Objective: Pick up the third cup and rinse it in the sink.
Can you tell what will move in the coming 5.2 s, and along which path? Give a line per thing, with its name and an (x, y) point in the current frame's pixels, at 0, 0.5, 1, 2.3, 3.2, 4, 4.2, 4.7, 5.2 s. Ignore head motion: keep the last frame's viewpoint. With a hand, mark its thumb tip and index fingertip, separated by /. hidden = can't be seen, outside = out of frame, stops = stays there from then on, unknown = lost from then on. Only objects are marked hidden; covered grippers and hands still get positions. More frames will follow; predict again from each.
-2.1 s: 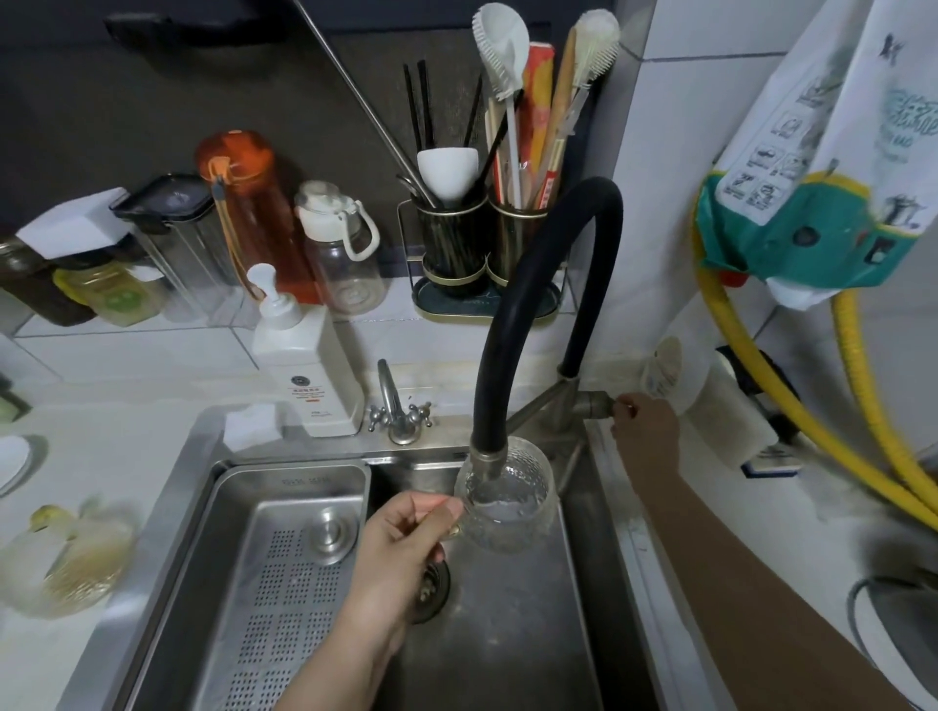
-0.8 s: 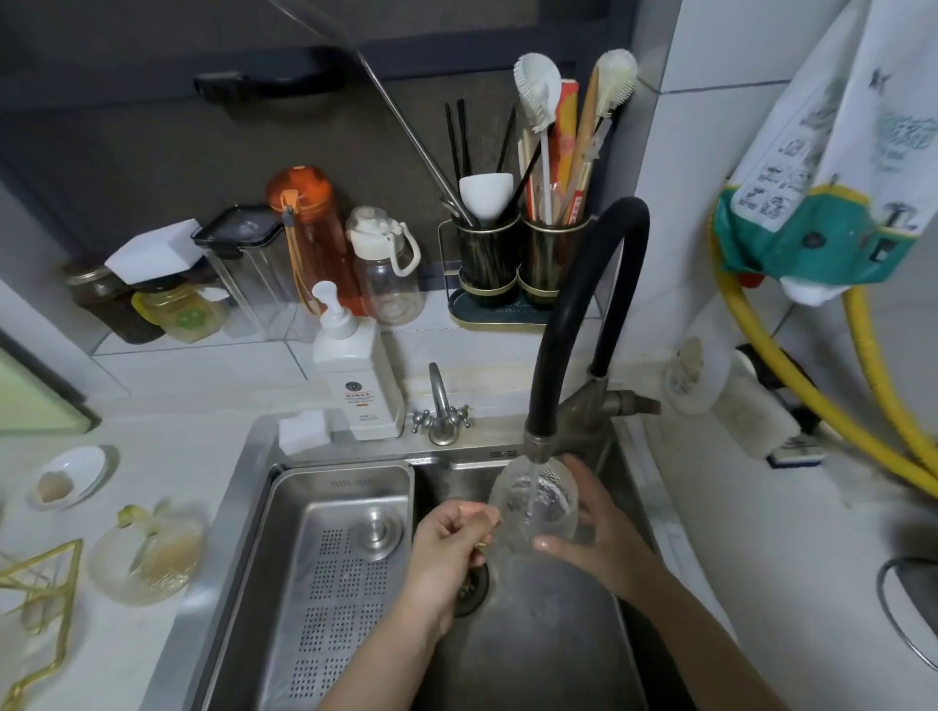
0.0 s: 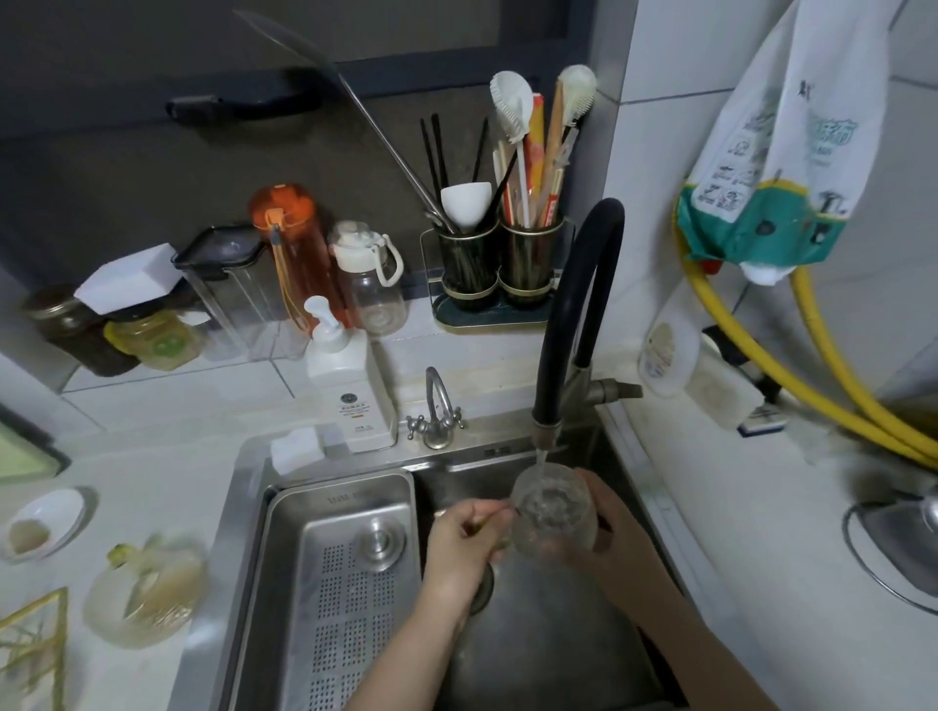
textured glass cup with yellow handle: (553, 512) (529, 509) (548, 493) (529, 527) (527, 498) (522, 477) (520, 490) (523, 481) (517, 487)
left hand: (508, 517)/(512, 513) (487, 511)/(488, 507) (504, 500)/(509, 491) (558, 547)/(537, 488) (534, 464)/(504, 444) (531, 445)/(510, 425) (528, 431)/(526, 443) (529, 481)/(513, 435) (536, 481)/(503, 425)
right hand: (533, 538)/(550, 481) (521, 543)/(528, 490) (536, 511)/(543, 474) (552, 489)/(539, 500) (525, 475)/(503, 477) (518, 448)/(502, 456) (506, 451)/(483, 476) (520, 460)/(498, 468) (518, 451)/(495, 473)

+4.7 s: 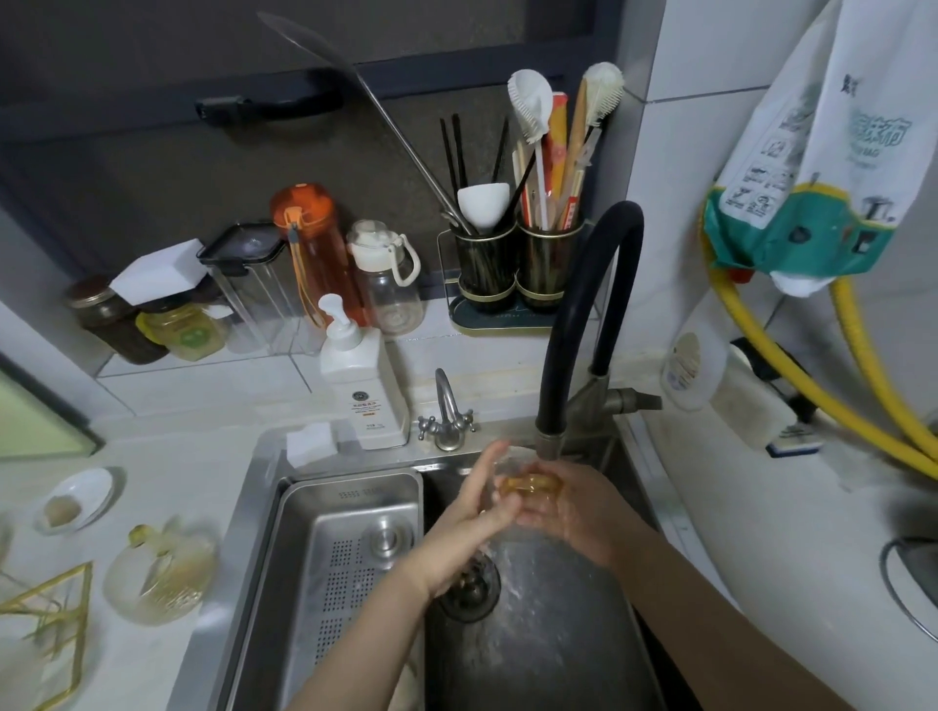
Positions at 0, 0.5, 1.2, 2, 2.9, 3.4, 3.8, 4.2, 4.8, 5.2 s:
textured glass cup with yellow handle: (525, 491) (519, 496) (523, 510) (521, 497) (513, 515) (518, 517) (512, 506) (524, 514) (531, 511) (546, 495)
left hand: (529, 491)/(518, 442) (538, 492)/(508, 432) (518, 476)/(507, 456) (514, 441)/(531, 454) (500, 465)/(525, 496) (486, 460)/(523, 482) (505, 470)/(514, 469) (499, 455)/(519, 480) (502, 497)/(488, 517) (502, 499)/(502, 509)
right hand: (522, 470)/(500, 476) (523, 459)/(498, 480) (500, 490)/(485, 497) (504, 487)/(486, 494) (510, 497)/(489, 518) (514, 576)/(476, 538) (494, 552)/(475, 540) (501, 553)/(488, 511) (546, 568)/(552, 552) (579, 502)/(590, 448)

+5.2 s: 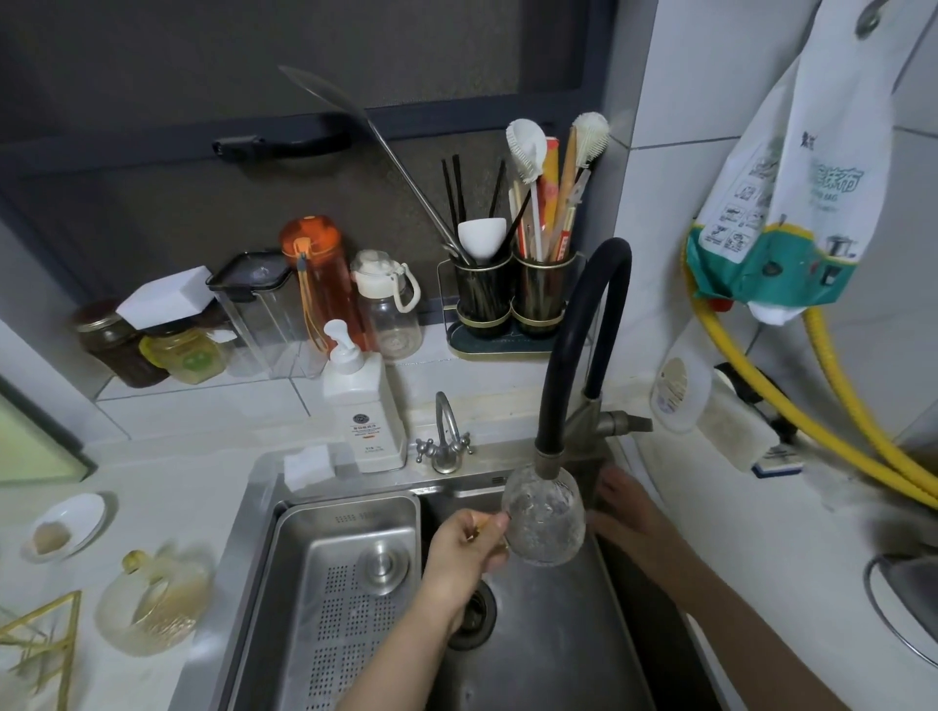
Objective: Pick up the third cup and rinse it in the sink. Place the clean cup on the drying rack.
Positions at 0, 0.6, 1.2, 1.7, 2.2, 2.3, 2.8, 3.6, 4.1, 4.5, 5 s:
textured glass cup with yellow handle: (544, 515) (553, 505) (531, 542) (517, 623) (501, 624) (502, 623) (501, 652) outside outside outside outside
left hand: (502, 519)/(501, 529) (516, 508)/(522, 508) (476, 535)/(482, 534) (476, 618)/(483, 598) (470, 618)/(467, 589) (463, 612)/(468, 591) (457, 640)/(477, 643) outside outside outside outside
right hand: (576, 520)/(585, 468) (611, 464)/(631, 431) (510, 606)/(536, 510) (500, 648)/(530, 582) (499, 646)/(522, 592) (500, 639)/(528, 591) (498, 650)/(523, 649) outside/(374, 670) outside outside outside

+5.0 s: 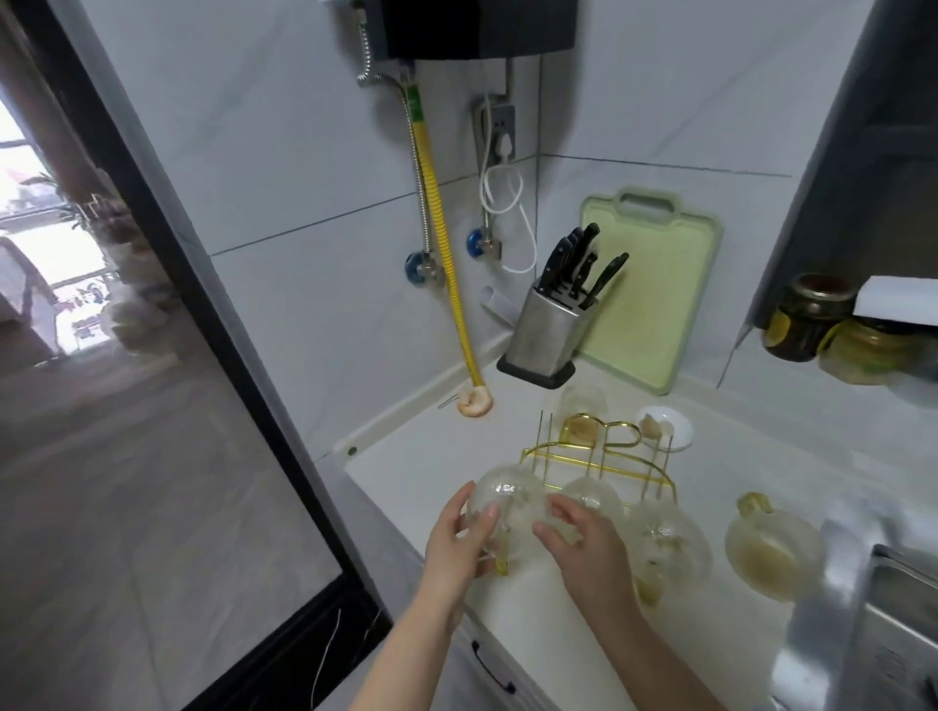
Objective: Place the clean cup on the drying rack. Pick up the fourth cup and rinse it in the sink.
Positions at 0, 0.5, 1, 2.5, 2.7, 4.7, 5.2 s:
textured glass cup with yellow handle: (509, 510) (514, 497) (514, 496) (527, 495) (527, 495) hidden hidden
textured glass cup with yellow handle: (772, 553) (772, 553) (772, 553) (772, 553) (775, 554) outside outside
left hand: (500, 504)/(478, 481) (513, 484)/(494, 480) (503, 481)/(494, 478) (806, 594)/(789, 547) (795, 595)/(765, 542) outside outside
right hand: (535, 522)/(545, 492) (537, 487)/(544, 472) (525, 513)/(537, 509) (857, 625)/(878, 599) (814, 602)/(843, 557) outside outside

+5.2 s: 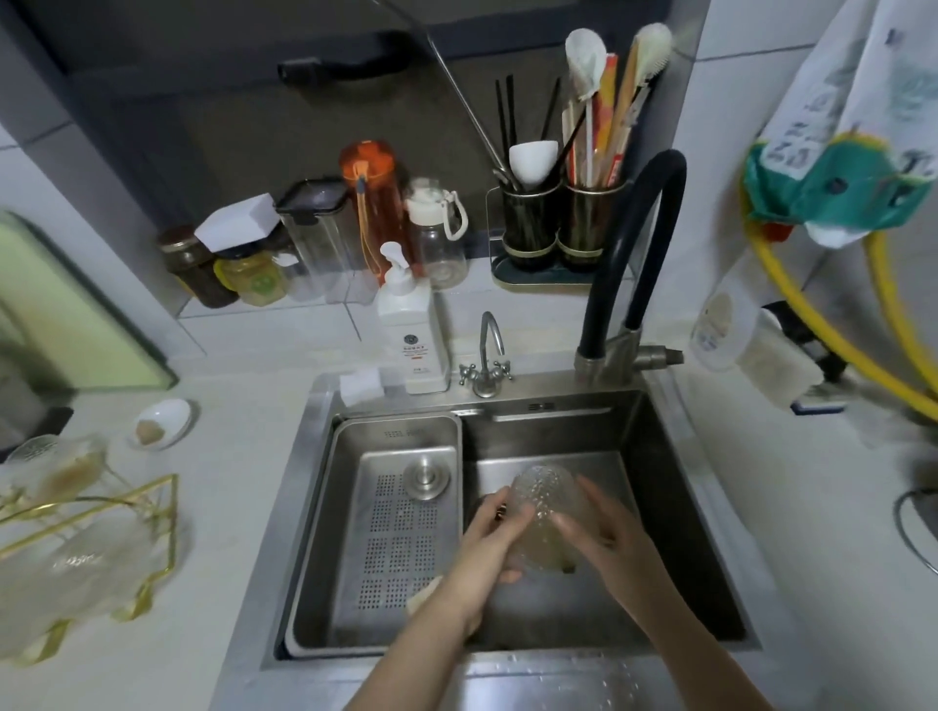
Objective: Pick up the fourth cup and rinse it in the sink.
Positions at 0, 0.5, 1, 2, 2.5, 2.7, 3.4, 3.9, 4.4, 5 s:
textured glass cup with yellow handle: (545, 516) (545, 520) (562, 483) (594, 413) (593, 408) (593, 412) (555, 449) (575, 431) (566, 431) (579, 441)
left hand: (532, 505)/(525, 485) (524, 486)/(525, 502) (560, 513)/(539, 460) (634, 440)/(580, 385) (631, 441)/(581, 380) (630, 445)/(577, 385) (562, 471)/(539, 413) (605, 447)/(563, 391) (577, 446)/(556, 386) (596, 473)/(561, 414)
right hand: (546, 516)/(559, 476) (556, 502)/(561, 491) (574, 508)/(569, 466) (665, 361)/(667, 367) (684, 361)/(672, 371) (679, 364)/(677, 368) (582, 466)/(576, 423) (578, 451)/(582, 412) (613, 425)/(607, 428) (601, 456)/(600, 457)

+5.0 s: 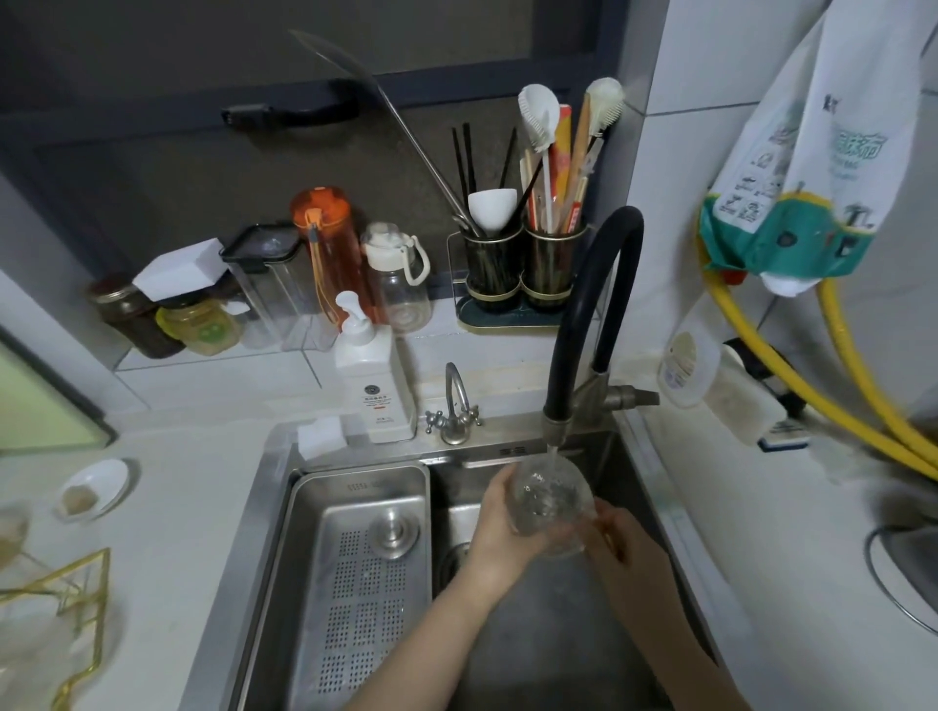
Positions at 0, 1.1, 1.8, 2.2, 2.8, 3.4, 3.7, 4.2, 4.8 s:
textured glass cup with yellow handle: (550, 503) (550, 503) (543, 502) (546, 497) (542, 476) (532, 497) (534, 501) (533, 499) (541, 492)
left hand: (569, 538)/(531, 472) (545, 471)/(535, 481) (548, 476)/(524, 448) (566, 481)/(515, 434) (556, 469)/(527, 433) (518, 440)/(535, 460) (515, 444)/(523, 451) (532, 456)/(529, 463) (528, 462)/(529, 463)
right hand: (573, 521)/(573, 523) (562, 486)/(544, 469) (549, 461)/(536, 468) (553, 467)/(536, 475) (543, 451)/(526, 460) (508, 498)/(502, 507) (515, 496)/(498, 486) (527, 471)/(511, 488) (528, 456)/(513, 480)

